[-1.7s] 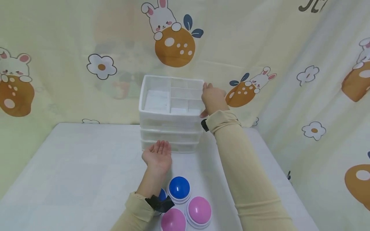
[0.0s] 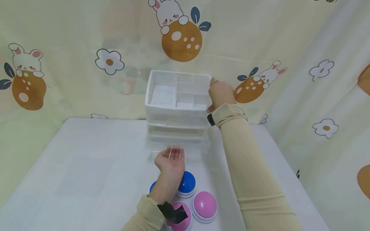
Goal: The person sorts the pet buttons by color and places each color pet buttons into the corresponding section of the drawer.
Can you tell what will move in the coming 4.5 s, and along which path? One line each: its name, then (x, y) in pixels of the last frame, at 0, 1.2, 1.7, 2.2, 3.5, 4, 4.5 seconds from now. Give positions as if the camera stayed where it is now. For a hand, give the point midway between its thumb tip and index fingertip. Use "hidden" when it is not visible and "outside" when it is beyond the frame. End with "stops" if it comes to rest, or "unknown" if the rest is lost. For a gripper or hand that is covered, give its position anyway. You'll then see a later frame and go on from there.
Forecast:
blue pet button: (155, 188) (155, 188) (163, 194) (163, 195) (163, 127) (166, 134) (167, 138)
left hand: (174, 148) (172, 194) (175, 197) (174, 198) (173, 133) (175, 137) (177, 139)

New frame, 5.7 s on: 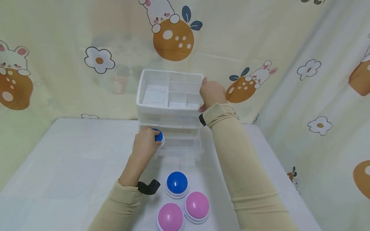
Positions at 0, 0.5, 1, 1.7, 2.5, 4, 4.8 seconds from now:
blue pet button: (177, 184) (177, 184) (177, 184) (178, 187) (178, 188) (188, 176) (184, 136)
left hand: (167, 137) (167, 137) (180, 137) (193, 185) (189, 191) (201, 179) (196, 142)

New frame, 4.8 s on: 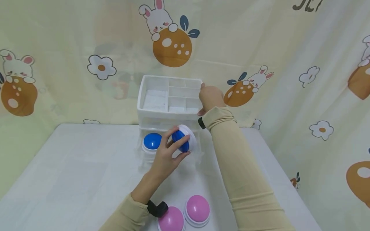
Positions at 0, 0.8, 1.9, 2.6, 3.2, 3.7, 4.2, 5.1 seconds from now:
blue pet button: (183, 139) (189, 140) (190, 143) (189, 143) (179, 137) stops
left hand: (195, 145) (197, 145) (198, 147) (197, 147) (176, 131) (142, 132) (151, 142) unknown

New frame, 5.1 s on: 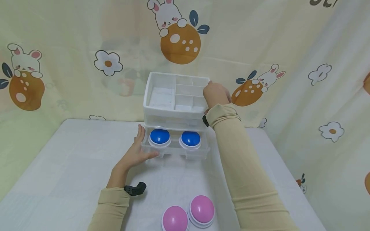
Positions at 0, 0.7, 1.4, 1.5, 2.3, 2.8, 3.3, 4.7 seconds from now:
clear plastic drawer: hidden (176, 144) (176, 142) (176, 142) (176, 140) (175, 139) (175, 138) (175, 136)

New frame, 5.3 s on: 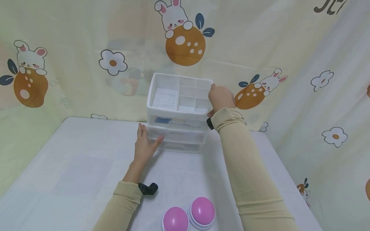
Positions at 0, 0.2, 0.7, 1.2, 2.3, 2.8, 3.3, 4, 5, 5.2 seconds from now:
left hand: (160, 130) (162, 130) (156, 128) (168, 143) (175, 145) (176, 147) (177, 149) (178, 151) (180, 154) (181, 154)

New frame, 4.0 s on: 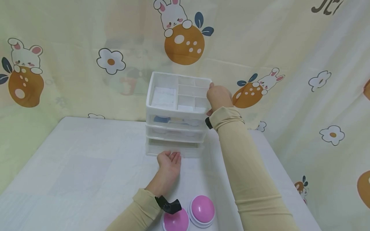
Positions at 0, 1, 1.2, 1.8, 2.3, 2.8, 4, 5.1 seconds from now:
left hand: (177, 150) (179, 153) (180, 154) (182, 156) (183, 156) (182, 156) (197, 158) (195, 156)

